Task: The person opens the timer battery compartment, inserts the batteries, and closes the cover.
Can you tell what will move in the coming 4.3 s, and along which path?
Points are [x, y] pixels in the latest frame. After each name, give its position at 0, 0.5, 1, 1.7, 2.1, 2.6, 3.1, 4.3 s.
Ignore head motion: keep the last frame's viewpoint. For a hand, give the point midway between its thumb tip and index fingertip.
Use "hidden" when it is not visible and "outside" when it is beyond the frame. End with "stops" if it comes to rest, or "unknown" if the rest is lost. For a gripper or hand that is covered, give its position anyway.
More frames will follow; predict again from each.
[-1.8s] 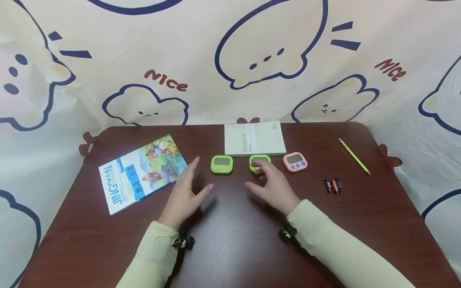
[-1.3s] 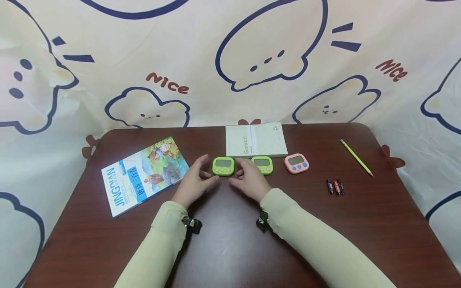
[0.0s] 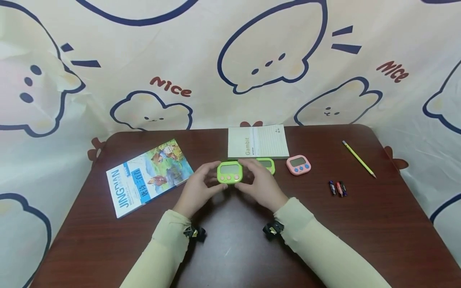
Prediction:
green digital timer: [230, 172] [245, 183] [251, 187] [254, 192] [251, 191] [249, 198] [248, 202] [246, 195]
green battery cover: hidden hidden hidden hidden hidden [253, 187] [253, 192] [275, 193]
left hand: [220, 174] [235, 184] [242, 188] [241, 192] [238, 194] [237, 196] [237, 198] [233, 192]
right hand: [232, 173] [249, 184] [253, 190] [257, 193] [256, 191] [251, 191] [245, 194] [272, 197]

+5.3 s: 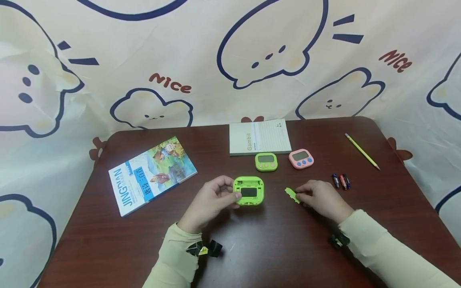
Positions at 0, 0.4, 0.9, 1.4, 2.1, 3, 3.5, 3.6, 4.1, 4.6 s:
green digital timer: [249, 190] [249, 191] [250, 191] [249, 191] [257, 193] [258, 196] [260, 196] [260, 196] [259, 196] [258, 193]
black AAA battery: [346, 181] [348, 179] [350, 178] [351, 177] [324, 175] [258, 188] [259, 189] [259, 189] [256, 189] [256, 185]
left hand: [236, 193] [236, 193] [236, 193] [236, 193] [244, 195] stops
right hand: [292, 194] [311, 186] [340, 177] [347, 178] [315, 177] [259, 189] [265, 184] [266, 185] [261, 187] [280, 182]

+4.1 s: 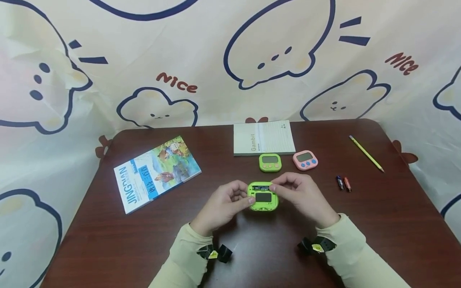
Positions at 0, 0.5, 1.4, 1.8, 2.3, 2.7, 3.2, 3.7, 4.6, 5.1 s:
green battery cover: [297, 195] [297, 195] [294, 194] [295, 194] [297, 192] [289, 191] [279, 181] [266, 179] [259, 183] [260, 180]
right hand: [265, 187] [285, 183] [297, 199] [297, 198] [296, 197] [288, 192] [280, 181] [267, 178] [257, 187] [261, 192]

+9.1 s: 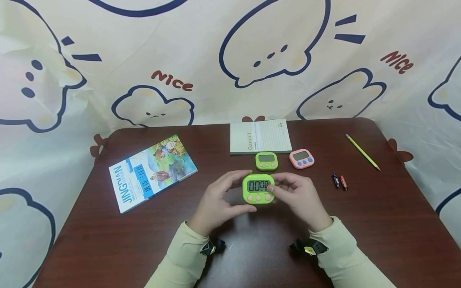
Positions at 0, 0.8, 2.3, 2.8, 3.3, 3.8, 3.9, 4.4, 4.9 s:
green digital timer: [259, 189] [256, 188] [223, 167] stops
left hand: [249, 190] [247, 188] [216, 166] [215, 164] [216, 164] [215, 163] [215, 163] [219, 163] [238, 166]
right hand: [263, 184] [258, 187] [224, 166] [222, 163] [225, 160] [224, 160] [225, 160] [236, 163] [255, 161]

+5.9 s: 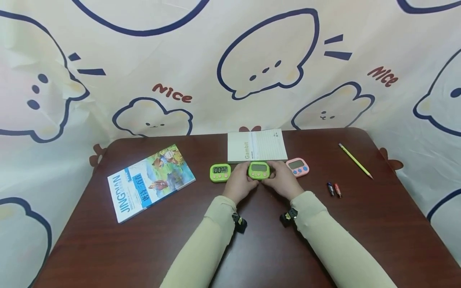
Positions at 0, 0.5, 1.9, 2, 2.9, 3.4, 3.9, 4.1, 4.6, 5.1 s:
green digital timer: [259, 170] [261, 173] [258, 198] [259, 197] [256, 198] [253, 196] [255, 197] [255, 196] [253, 200] [257, 204]
left hand: [249, 172] [251, 174] [244, 198] [244, 198] [240, 200] [240, 199] [242, 201] [244, 198] [246, 200] [250, 203]
right hand: [259, 172] [262, 174] [259, 198] [260, 198] [257, 197] [258, 199] [259, 199] [260, 197] [257, 197] [254, 195]

